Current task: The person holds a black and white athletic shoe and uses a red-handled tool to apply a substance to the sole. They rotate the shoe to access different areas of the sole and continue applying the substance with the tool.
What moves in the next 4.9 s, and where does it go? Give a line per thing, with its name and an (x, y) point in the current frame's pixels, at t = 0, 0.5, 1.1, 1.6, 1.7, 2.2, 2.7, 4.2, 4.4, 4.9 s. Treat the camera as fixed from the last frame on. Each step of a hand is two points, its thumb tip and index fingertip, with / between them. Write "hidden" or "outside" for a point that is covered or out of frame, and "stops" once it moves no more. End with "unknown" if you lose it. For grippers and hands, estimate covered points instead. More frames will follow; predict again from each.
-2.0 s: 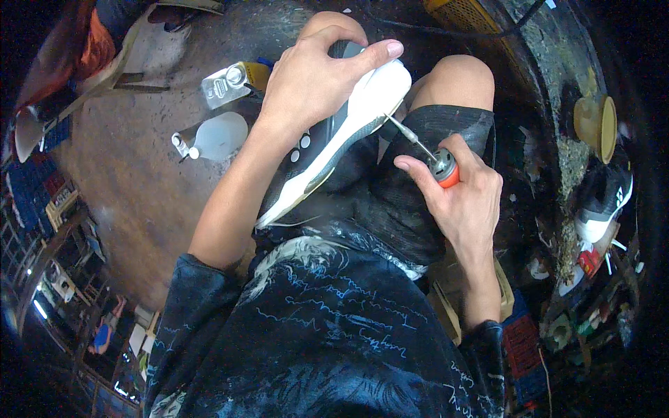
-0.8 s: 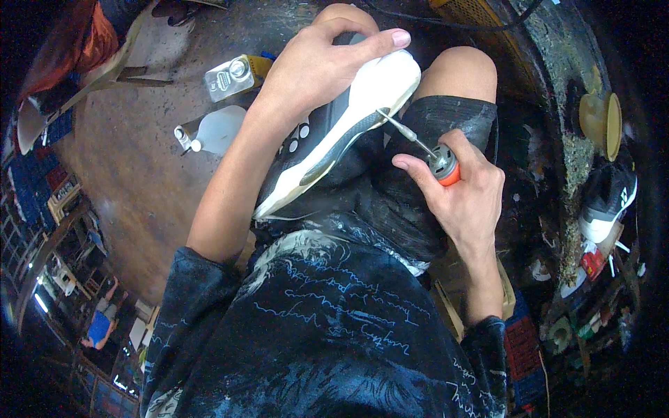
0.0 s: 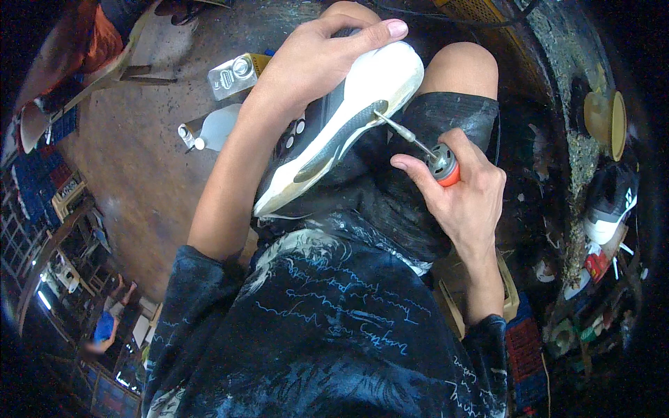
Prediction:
black and white athletic shoe: (332, 127) (334, 128) (334, 129) (335, 131) (332, 131) (327, 133) (311, 148) (343, 91) (331, 95) (399, 89)
red-handled rotary tool: (442, 164) (447, 160) (445, 159) (443, 161) (437, 166) (478, 146) (477, 141) (487, 153) (495, 155) (444, 213)
left hand: (395, 29)/(380, 41) (398, 33)/(382, 44) (395, 39)/(364, 44) (397, 42)/(365, 47) (394, 40)/(361, 45) (379, 41)/(355, 33) (354, 127)/(365, 52) (312, 177)/(308, 107) (306, 173)/(279, 91) (399, 173)/(347, 98)
right hand: (393, 160)/(442, 154) (395, 151)/(445, 152) (398, 154)/(445, 150) (399, 157)/(445, 153) (397, 161)/(439, 154) (448, 124)/(452, 141) (447, 115)/(450, 143) (455, 131)/(461, 142) (466, 134)/(477, 146) (404, 210)/(447, 158)

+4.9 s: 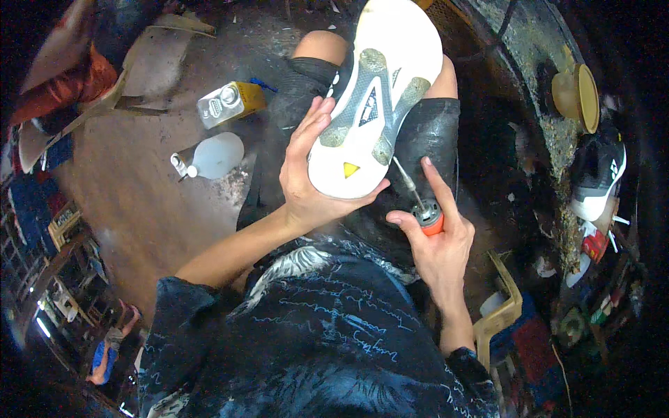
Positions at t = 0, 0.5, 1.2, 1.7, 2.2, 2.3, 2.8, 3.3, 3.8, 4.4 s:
red-handled rotary tool: (428, 215) (424, 211) (425, 207) stops
left hand: (381, 182)/(323, 115) (388, 173)/(329, 107) (391, 168)/(341, 110) (390, 169)/(342, 113) (388, 170)/(341, 111) (388, 170)/(341, 110) (387, 168)/(341, 111) (385, 172)/(335, 107) (384, 174)/(332, 106) (385, 176)/(328, 100)
right hand: (389, 217)/(424, 163) (386, 209)/(421, 159) (382, 203)/(424, 154) stops

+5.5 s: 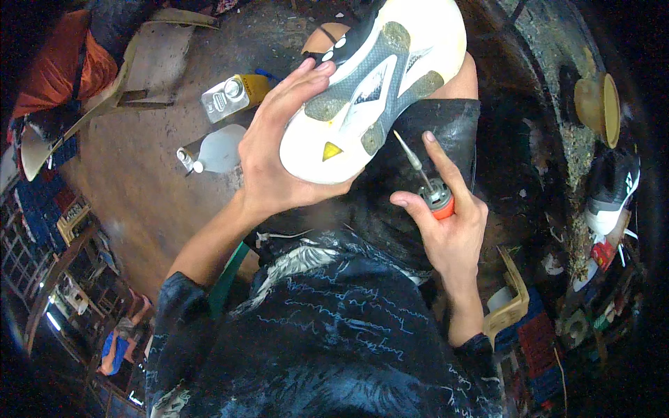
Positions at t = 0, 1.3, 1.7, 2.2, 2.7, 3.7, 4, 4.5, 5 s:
red-handled rotary tool: (437, 198) (427, 189) (426, 190) (423, 194) (433, 190) (422, 194) (418, 197) (432, 193) (430, 193)
right hand: (390, 198)/(426, 138) (376, 188)/(413, 134) (375, 187)/(411, 139) (375, 190)/(411, 142) (380, 189)/(412, 138) (376, 201)/(406, 150) (374, 206)/(404, 155) (382, 191)/(414, 146) (381, 192)/(413, 146)

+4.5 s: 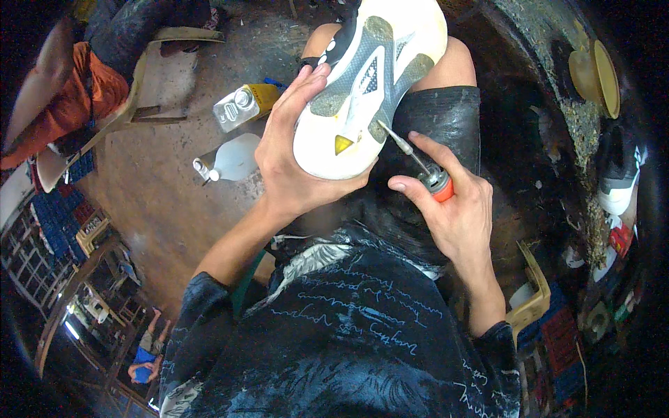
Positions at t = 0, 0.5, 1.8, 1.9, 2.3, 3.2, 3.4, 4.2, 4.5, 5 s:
black and white athletic shoe: (369, 78) hidden (368, 74) (366, 72) (370, 77) (373, 81) (374, 81) (374, 79) (374, 78) (355, 66)
right hand: (387, 184)/(416, 138) (386, 185)/(416, 139) (391, 188)/(418, 145) (391, 189)/(418, 146) (394, 187)/(418, 146) (391, 181)/(421, 142) (392, 182)/(418, 143) (391, 188)/(416, 148) (388, 193)/(415, 151) (398, 188)/(428, 152)

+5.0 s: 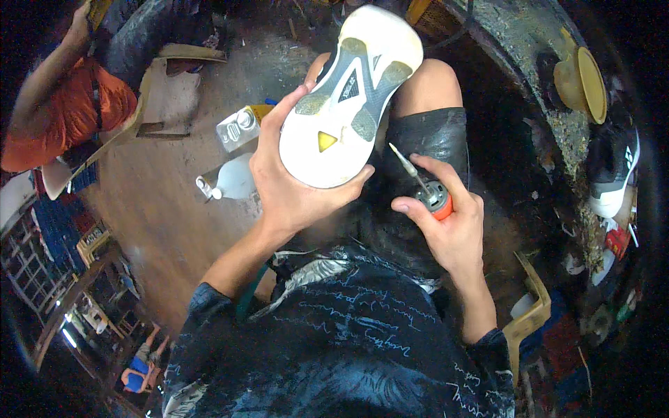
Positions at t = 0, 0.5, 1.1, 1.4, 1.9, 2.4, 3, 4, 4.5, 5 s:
red-handled rotary tool: (434, 200) (427, 188) (424, 193) (424, 196) (430, 189) (425, 193) (427, 190) (422, 204) (438, 197) (435, 191)
left hand: (363, 168)/(297, 84) (369, 172)/(306, 91) (367, 166)/(313, 92) (366, 166)/(314, 90) (367, 168)/(308, 89) (372, 165)/(311, 86) (374, 165)/(311, 87) (382, 165)/(319, 87) (379, 157)/(305, 86) (395, 148)/(310, 93)
right hand: (390, 206)/(419, 172) (387, 187)/(425, 186) (389, 189)/(424, 189) (390, 193)/(424, 191) (392, 185)/(427, 188) (387, 192)/(422, 190) (389, 191)/(423, 191) (388, 202)/(422, 197) (394, 197)/(429, 191) (392, 191)/(426, 187)

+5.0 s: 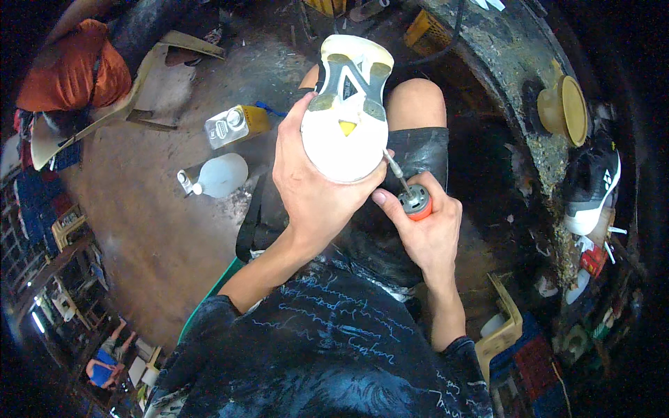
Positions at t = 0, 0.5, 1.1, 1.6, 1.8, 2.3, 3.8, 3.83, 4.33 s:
black and white athletic shoe: (348, 102) (353, 104) (334, 123) (309, 140) (317, 130) (320, 133) (332, 114) (332, 114) (313, 117)
red-handled rotary tool: (415, 201) (410, 207) (413, 207) (399, 228) (395, 213) (389, 206) (398, 174) (396, 177) (490, 172)
left hand: (381, 157)/(309, 95) (388, 158)/(315, 96) (330, 196)/(289, 120) (307, 212)/(263, 140) (312, 197)/(276, 126) (317, 198)/(288, 128) (337, 181)/(307, 113) (338, 180)/(309, 113) (323, 186)/(278, 112)
right hand: (374, 197)/(406, 197) (370, 203)/(403, 201) (373, 206)/(409, 202) (358, 224)/(400, 217) (350, 213)/(394, 207) (344, 211)/(387, 200) (351, 173)/(377, 151) (350, 173)/(374, 152) (459, 165)/(474, 155)

